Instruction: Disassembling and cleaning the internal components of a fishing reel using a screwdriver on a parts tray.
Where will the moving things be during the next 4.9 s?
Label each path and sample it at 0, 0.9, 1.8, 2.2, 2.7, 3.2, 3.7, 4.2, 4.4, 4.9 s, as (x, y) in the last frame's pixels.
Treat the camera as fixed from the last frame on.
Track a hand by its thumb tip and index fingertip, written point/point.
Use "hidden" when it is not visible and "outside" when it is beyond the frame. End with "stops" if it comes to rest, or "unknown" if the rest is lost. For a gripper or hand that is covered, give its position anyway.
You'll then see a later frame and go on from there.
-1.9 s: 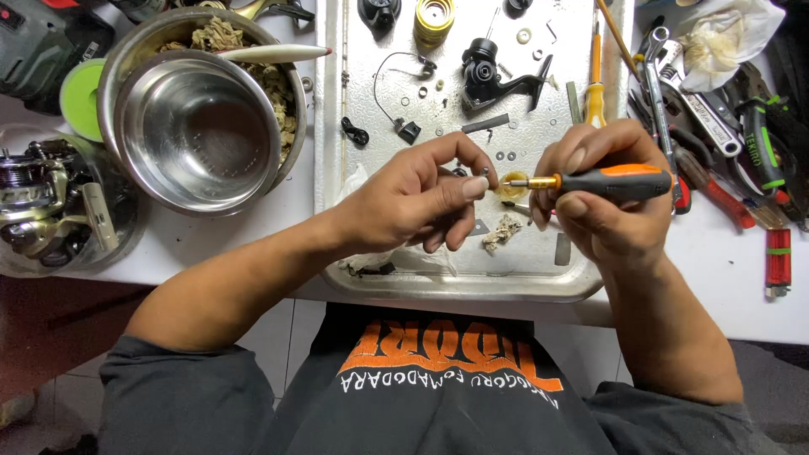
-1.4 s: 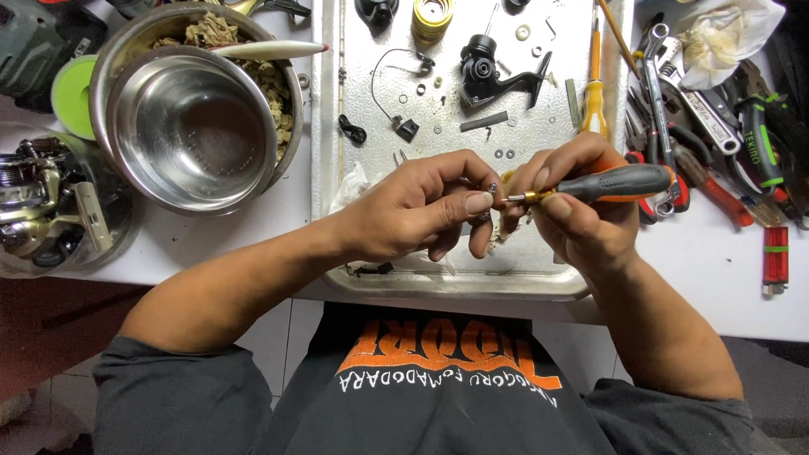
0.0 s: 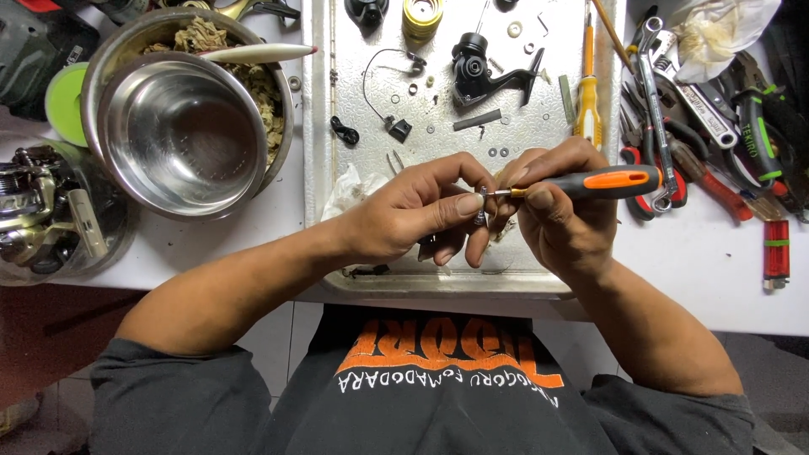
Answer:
grey and orange screwdriver: (582, 185) (583, 187) (582, 187) (579, 187) (577, 185) (576, 186) (580, 187) (579, 201) stops
small metal reel gear shaft: (482, 207) (482, 203) (481, 204) (480, 201) (479, 204) (482, 203) (482, 205) (481, 189) (480, 195) (489, 211)
left hand: (477, 200)/(493, 210) (479, 198)/(495, 201) (479, 199)/(494, 202) (477, 195)/(494, 201) (477, 198)/(494, 204) (479, 199)/(496, 204) (479, 201)/(495, 204) (469, 186)/(472, 185) (464, 193)/(474, 186) (473, 201)/(486, 193)
right hand: (539, 195)/(529, 180) (548, 185)/(532, 176) (538, 188)/(530, 177) (535, 190)/(523, 177) (540, 191)/(521, 181) (539, 190)/(523, 182) (548, 188)/(531, 181) (529, 197)/(532, 180) (540, 205)/(531, 187) (536, 215)/(521, 207)

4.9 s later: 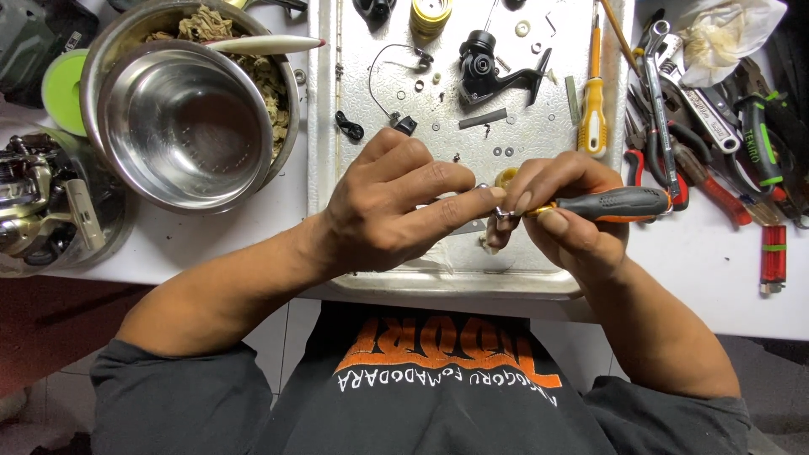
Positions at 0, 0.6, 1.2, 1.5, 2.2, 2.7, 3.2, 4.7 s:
grey and orange screwdriver: (589, 206) (588, 199) (581, 198) (584, 194) (582, 194) (579, 197) (579, 192) (579, 184)
small metal reel gear shaft: (498, 210) (497, 214) (496, 218) (496, 217) (494, 225) (490, 226) (493, 223) (489, 203)
left hand: (482, 200)/(495, 191) (485, 206)/(495, 194) (487, 206)/(490, 203) (488, 211)/(494, 199) (487, 200)/(486, 206) (483, 201)/(479, 209) (482, 201)/(482, 205) (482, 198)/(494, 203)
right hand: (545, 215)/(530, 207) (543, 204)/(531, 205) (535, 210)/(522, 210) (542, 203)/(527, 206) (535, 207)/(524, 211) (526, 211)/(517, 215) (531, 207)/(516, 214) (557, 190)/(533, 178)

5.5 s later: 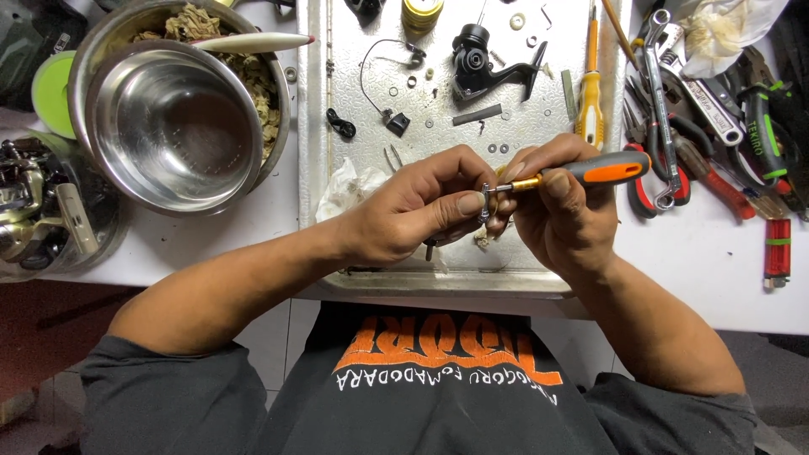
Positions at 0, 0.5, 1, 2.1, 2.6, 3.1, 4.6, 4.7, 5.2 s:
grey and orange screwdriver: (575, 174) (576, 171) (577, 172) (575, 171) (574, 170) (580, 173) (566, 200) stops
small metal reel gear shaft: (485, 203) (485, 203) (486, 203) (485, 200) (484, 200) (483, 195) (480, 182) stops
left hand: (479, 199)/(492, 204) (479, 199)/(497, 202) (480, 200)/(497, 200) (479, 197)/(497, 193) (480, 196)/(495, 196) (477, 192)/(489, 188) (478, 196)/(472, 198) stops
right hand: (550, 179)/(520, 178) (563, 174)/(525, 175) (568, 174)/(524, 174) (566, 175)/(525, 171) (557, 174)/(519, 172) (554, 175)/(535, 159) (523, 192)/(518, 181) (522, 196)/(517, 181) (535, 192)/(522, 179)

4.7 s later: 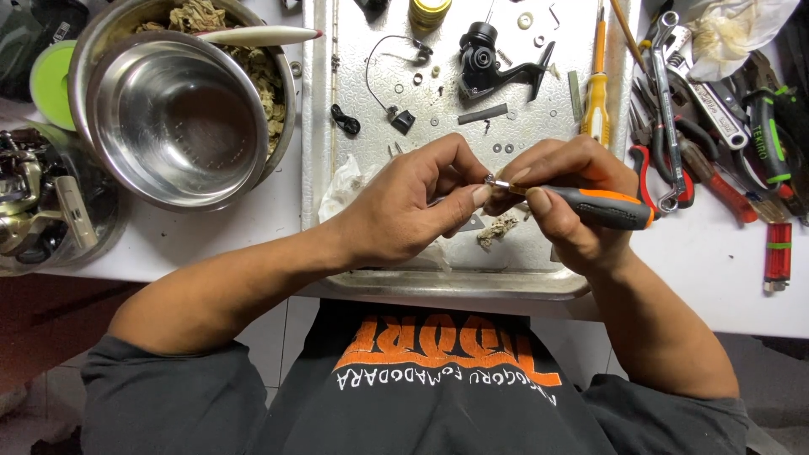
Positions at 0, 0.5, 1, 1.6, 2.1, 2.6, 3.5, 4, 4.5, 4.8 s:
grey and orange screwdriver: (575, 201) (580, 201) (581, 199) (582, 196) (581, 198) (596, 195) (598, 195) (585, 201) stops
left hand: (487, 197)/(479, 195) (484, 197)/(480, 194) (485, 193)/(479, 195) (488, 194)/(481, 195) (488, 197)/(480, 198) (490, 190)/(484, 193) (480, 189)/(487, 184) (489, 208)/(484, 213) (492, 197)/(508, 213) (495, 196)/(514, 215)
right hand: (531, 196)/(525, 180) (544, 192)/(531, 179) (543, 190)/(530, 180) (548, 189)/(533, 176) (543, 190)/(530, 180) (565, 185)/(547, 174) (558, 187)/(549, 171) (550, 206)/(537, 184) (544, 204)/(539, 186) (545, 200)/(541, 184)

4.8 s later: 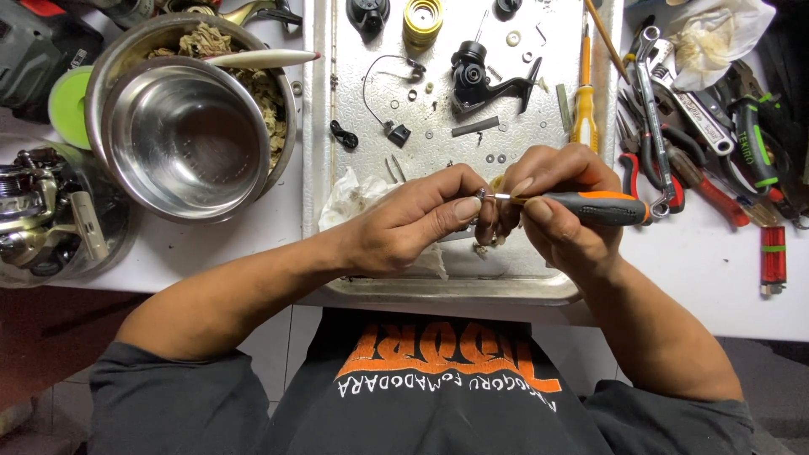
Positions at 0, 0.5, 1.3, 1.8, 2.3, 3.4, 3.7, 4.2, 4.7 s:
small metal reel gear shaft: (480, 196) (482, 213) stops

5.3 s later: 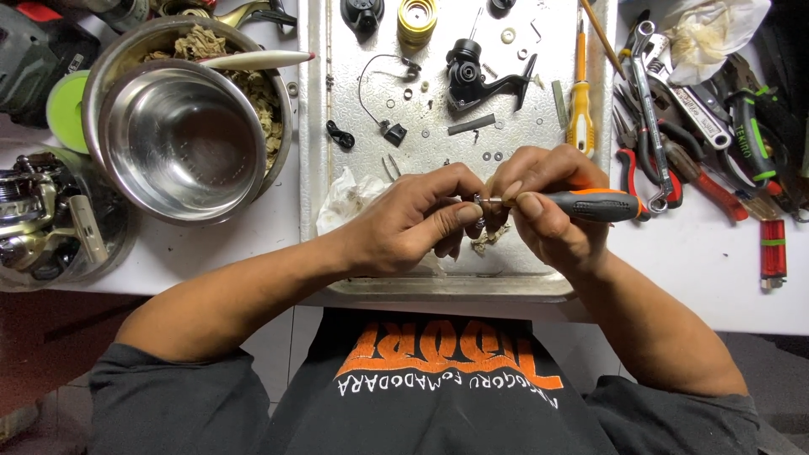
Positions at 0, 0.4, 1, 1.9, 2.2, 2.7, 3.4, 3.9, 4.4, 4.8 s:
left hand: (475, 204)/(492, 209) (475, 205)/(491, 211) (475, 200)/(490, 209) (484, 220)/(498, 218) (478, 217)/(494, 217) (474, 213)/(493, 214) (476, 212)/(493, 215) (478, 216)/(493, 221) stops

